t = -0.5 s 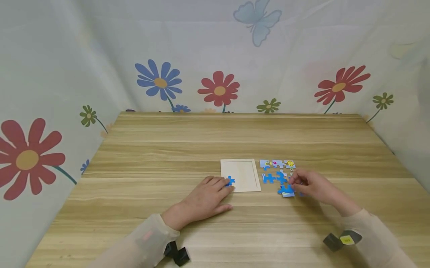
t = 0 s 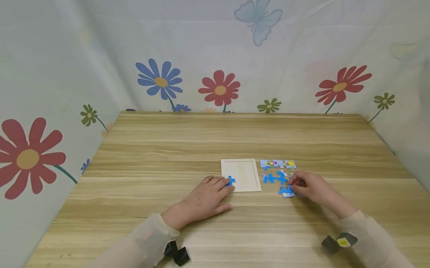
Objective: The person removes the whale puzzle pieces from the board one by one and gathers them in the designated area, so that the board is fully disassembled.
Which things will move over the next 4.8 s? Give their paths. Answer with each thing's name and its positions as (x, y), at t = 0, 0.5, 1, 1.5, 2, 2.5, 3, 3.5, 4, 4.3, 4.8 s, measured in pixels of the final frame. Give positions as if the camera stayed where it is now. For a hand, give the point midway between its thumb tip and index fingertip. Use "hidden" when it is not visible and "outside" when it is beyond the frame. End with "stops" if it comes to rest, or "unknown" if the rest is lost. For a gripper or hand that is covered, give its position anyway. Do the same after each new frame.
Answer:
right hand: (284, 185) (283, 186) (282, 185) (271, 176) (257, 172) (243, 174) (229, 178) (226, 178) (227, 177) (227, 176) (228, 174)

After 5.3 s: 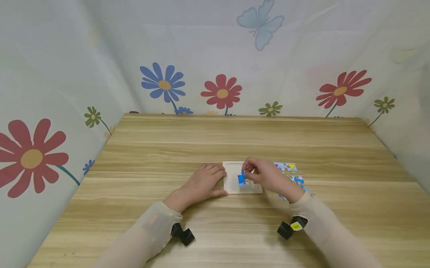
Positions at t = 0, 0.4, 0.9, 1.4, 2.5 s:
blue whale puzzle corner piece: (243, 179) (254, 180) (264, 186) (270, 192) (270, 195)
right hand: (239, 173) (250, 174) (259, 178) (265, 182) (264, 187)

